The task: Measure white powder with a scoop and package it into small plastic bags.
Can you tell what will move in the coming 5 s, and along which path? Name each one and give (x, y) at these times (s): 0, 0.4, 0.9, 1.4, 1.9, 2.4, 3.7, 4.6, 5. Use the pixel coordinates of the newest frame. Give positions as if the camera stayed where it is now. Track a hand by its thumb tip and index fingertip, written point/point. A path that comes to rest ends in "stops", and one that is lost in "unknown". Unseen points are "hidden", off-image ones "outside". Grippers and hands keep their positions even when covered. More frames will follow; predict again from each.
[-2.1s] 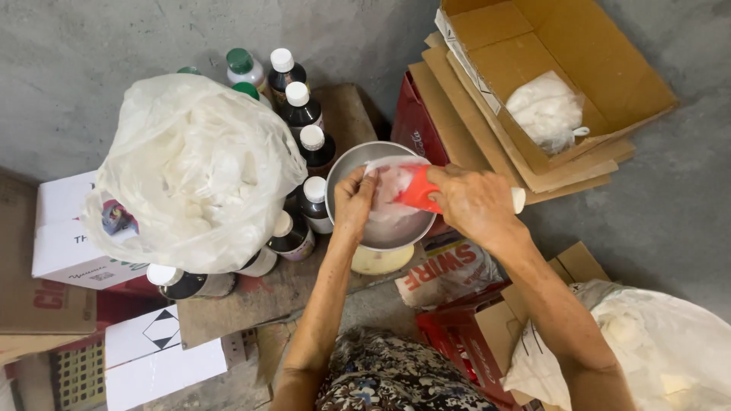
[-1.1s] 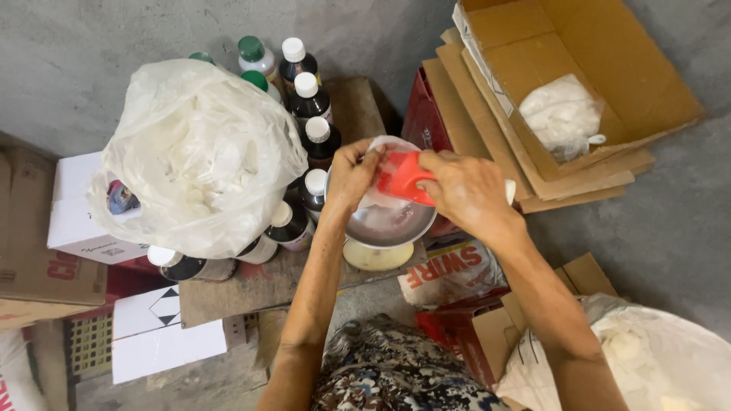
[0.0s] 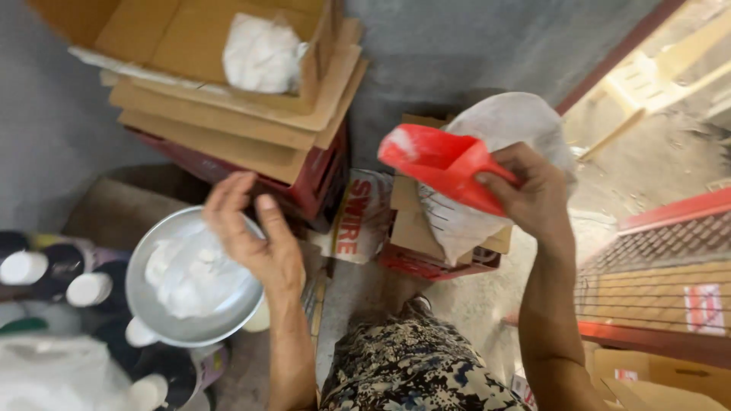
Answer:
red plastic scoop: (445, 166) (516, 176) (493, 171) (468, 168) (451, 160) (471, 138) (471, 170) (459, 158) (494, 164)
left hand: (263, 192)/(246, 176) (425, 185)/(415, 162) (439, 181)/(418, 160) (436, 175)/(427, 166) (433, 174)/(427, 168) (435, 171)/(430, 159) (433, 159)/(424, 143) (434, 158)/(425, 142) (424, 159)/(418, 141)
right hand: (481, 177)/(488, 165) (527, 173)/(539, 164) (497, 173)/(498, 169) (475, 170)/(483, 163) (458, 168)/(464, 152) (479, 142)/(486, 133) (480, 177)/(483, 166) (469, 163)/(478, 155) (512, 177)/(521, 168)

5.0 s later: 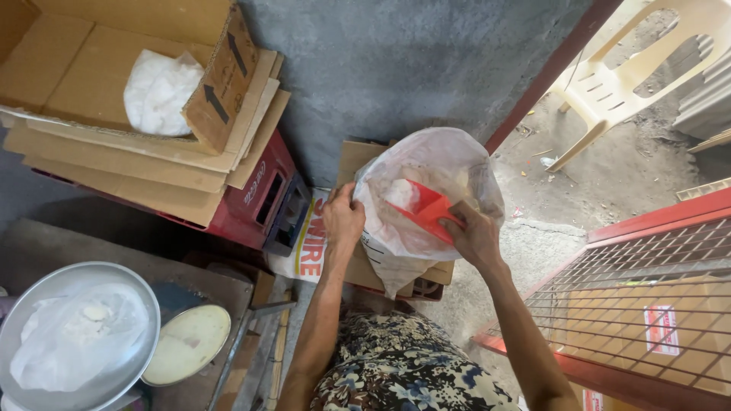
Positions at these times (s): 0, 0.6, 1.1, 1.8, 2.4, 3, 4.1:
red plastic scoop: (424, 208) (447, 212) (438, 209) (407, 194) (433, 193) (250, 232) (57, 321)
small clear plastic bag of white powder: (80, 336) (80, 336) (80, 336) (80, 336) (80, 336) (80, 336) (97, 315)
left hand: (357, 201)/(352, 183) (399, 196)/(394, 190) (384, 199)/(387, 178) (356, 199)/(351, 184) (388, 225)/(388, 198) (77, 350)/(21, 359) (48, 329)/(54, 314)
right hand: (442, 222)/(451, 213) (462, 228)/(475, 224) (455, 224)/(468, 218) (419, 203)/(429, 196) (454, 205)/(468, 202) (276, 223)/(277, 209) (74, 312)/(62, 305)

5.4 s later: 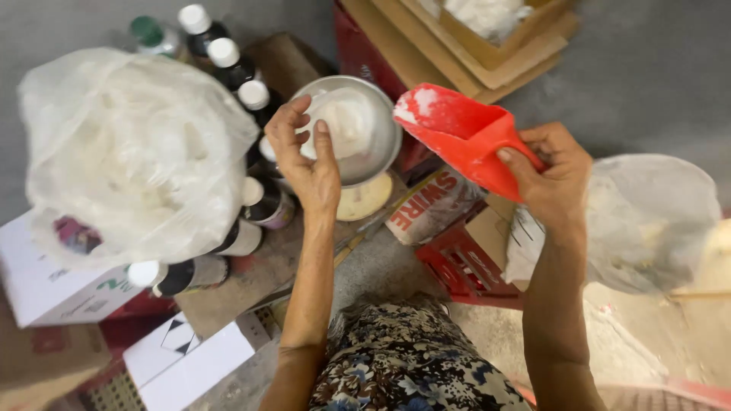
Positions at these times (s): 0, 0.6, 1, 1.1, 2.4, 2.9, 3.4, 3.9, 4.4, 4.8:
red plastic scoop: (466, 137) (594, 242) (550, 217) (546, 215) (565, 218) (595, 196) (502, 167) (379, 134) (379, 127) (376, 126)
small clear plastic bag of white powder: (340, 126) (340, 126) (340, 126) (340, 126) (340, 126) (340, 126) (340, 126) (329, 136) stops
left hand: (321, 124)/(309, 103) (469, 191)/(474, 181) (517, 219)/(514, 206) (520, 222)/(516, 208) (536, 218)/(529, 200) (531, 226)/(540, 199) (415, 185)/(403, 169) (327, 150)/(295, 138) (319, 144)/(307, 131) (320, 147)/(303, 133)
right hand: (502, 150)/(515, 141) (632, 248)/(651, 241) (586, 231)/(600, 225) (583, 222)/(595, 215) (616, 239)/(629, 237) (640, 224)/(654, 224) (550, 185)/(560, 173) (398, 139)/(402, 122) (381, 138)/(384, 129) (391, 139)/(393, 120)

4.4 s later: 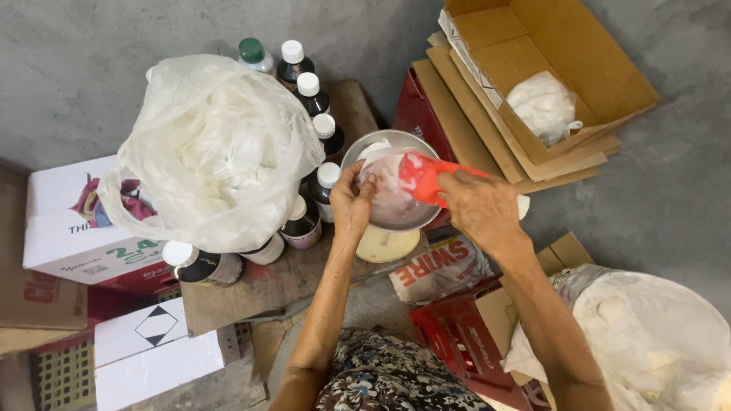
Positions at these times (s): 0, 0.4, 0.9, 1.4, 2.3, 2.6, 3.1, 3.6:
red plastic scoop: (427, 179) (426, 178) (605, 251) (602, 327) (582, 316) (603, 322) stops
small clear plastic bag of white powder: (386, 177) (385, 176) (382, 188) (382, 188) (382, 188) (382, 188) (385, 179) (370, 140)
left hand: (371, 178)/(364, 163) (373, 181)/(360, 164) (430, 204)/(418, 185) (617, 329)/(613, 303) (609, 319)/(601, 295) (453, 277)/(448, 256) (373, 206)/(355, 188) (335, 107)/(337, 110)
right hand: (440, 194)/(445, 187) (452, 199)/(460, 182) (662, 297)/(686, 297) (645, 352)/(668, 351) (624, 311)/(636, 294) (543, 249)/(544, 229) (407, 179)/(417, 149) (403, 113)/(404, 113)

